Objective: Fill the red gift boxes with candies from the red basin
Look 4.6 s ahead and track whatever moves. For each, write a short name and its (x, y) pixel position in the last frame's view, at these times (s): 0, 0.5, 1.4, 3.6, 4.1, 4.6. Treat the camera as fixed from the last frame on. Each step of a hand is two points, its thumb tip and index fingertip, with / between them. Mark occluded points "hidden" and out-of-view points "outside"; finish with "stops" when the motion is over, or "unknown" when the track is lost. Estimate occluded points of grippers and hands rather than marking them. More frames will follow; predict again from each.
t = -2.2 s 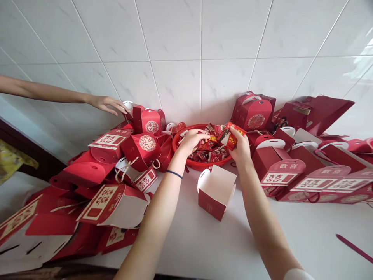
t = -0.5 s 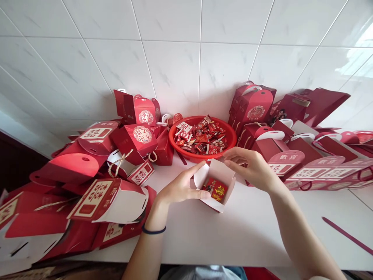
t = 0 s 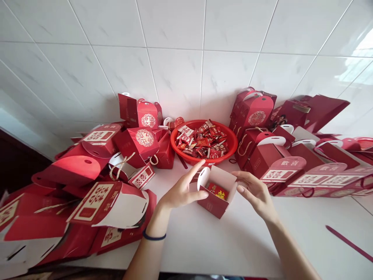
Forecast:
red gift box with double-happiness label: (111, 205) (111, 205) (111, 205) (111, 205) (111, 205) (137, 204)
left hand: (209, 195)/(205, 160) (212, 190)/(208, 160) (215, 192)/(219, 181) (215, 212)/(222, 201) (113, 201)/(111, 180) (121, 192)/(112, 172)
right hand: (236, 185)/(231, 176) (232, 191)/(226, 180) (213, 205)/(219, 183) unknown

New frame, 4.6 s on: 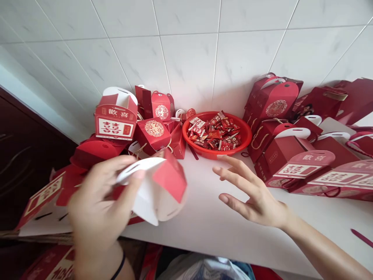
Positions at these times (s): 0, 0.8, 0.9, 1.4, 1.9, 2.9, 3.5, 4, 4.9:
red gift box with double-happiness label: (154, 185) (211, 178) (210, 181) (212, 181) stops
left hand: (139, 173)/(132, 156) (196, 175)/(193, 161) (194, 179)/(195, 164) (197, 180)/(201, 160) (199, 140)/(201, 136) (209, 136)/(213, 128) (216, 125)/(218, 123) (217, 119)/(220, 120) (192, 135)/(196, 133)
right hand: (223, 196)/(214, 169) (224, 186)/(223, 165) (224, 186)/(221, 166) (218, 141)/(218, 142) unknown

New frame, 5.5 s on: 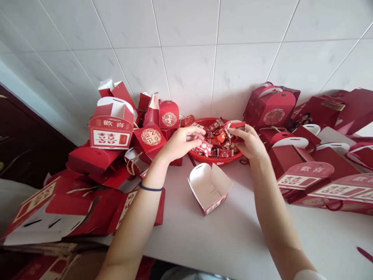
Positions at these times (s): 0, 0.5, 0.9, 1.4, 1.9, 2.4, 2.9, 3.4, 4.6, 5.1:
red gift box with double-happiness label: (210, 187) (210, 187) (209, 193) (211, 192) (211, 194) (213, 198) (221, 203) outside (360, 226) (360, 226)
red wrapped candies: (234, 128) (209, 181) (202, 193) (202, 193) hidden hidden hidden hidden hidden hidden
red and white wrapped candy: (203, 146) (204, 203) (204, 203) (204, 203) hidden hidden hidden hidden hidden hidden
left hand: (202, 142)/(206, 136) (195, 181)/(201, 175) (194, 181)/(202, 168) (196, 180)/(202, 169) (206, 177)/(204, 166) (210, 186)/(214, 182) (218, 194)/(224, 193) (227, 204)/(236, 204) (210, 215)/(219, 209) (120, 183)/(122, 168)
right hand: (227, 130)/(228, 127) (211, 172)/(206, 174) (203, 171)/(198, 176) (217, 170)/(213, 168) (220, 219)/(221, 192) (221, 197)/(222, 186) (212, 218)/(222, 191) outside unknown

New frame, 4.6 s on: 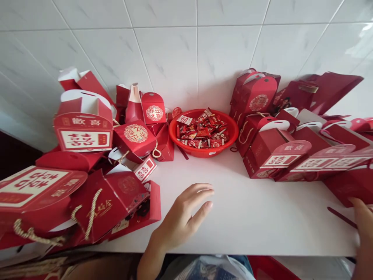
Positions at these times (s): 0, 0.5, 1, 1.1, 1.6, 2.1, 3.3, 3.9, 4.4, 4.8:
red gift box with gold emblem and rope handle: (111, 201) (111, 201) (116, 207) (118, 207) (117, 209) hidden (203, 185) (204, 184) (209, 180) (211, 174)
left hand: (207, 202)/(215, 195) (105, 186)/(105, 170) (114, 174)/(118, 164) (119, 175)/(120, 163) (118, 180)/(111, 171) unknown

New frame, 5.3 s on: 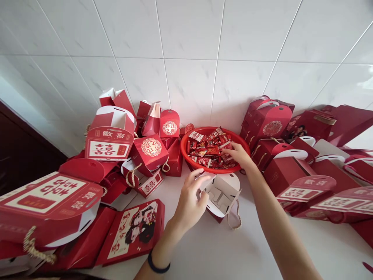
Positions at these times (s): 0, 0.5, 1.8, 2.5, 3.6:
red and white candy packets: (226, 148) (238, 142) stops
left hand: (201, 190)/(211, 178) (219, 157)/(225, 157) (226, 145)/(225, 149) unknown
right hand: (221, 152)/(224, 151) (240, 130)/(233, 136) (238, 136)/(237, 134) stops

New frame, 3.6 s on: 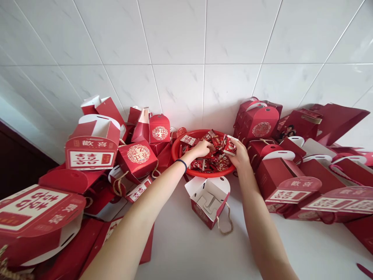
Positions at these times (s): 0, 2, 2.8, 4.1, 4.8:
red and white candy packets: (230, 145) (230, 146) (230, 146) (217, 179) (203, 212)
left hand: (209, 153)/(215, 153) (213, 165)/(214, 163) unknown
right hand: (228, 138)/(228, 137) (228, 139)/(228, 137) (228, 139)/(227, 137) (207, 178)/(211, 181) (210, 182)/(208, 183)

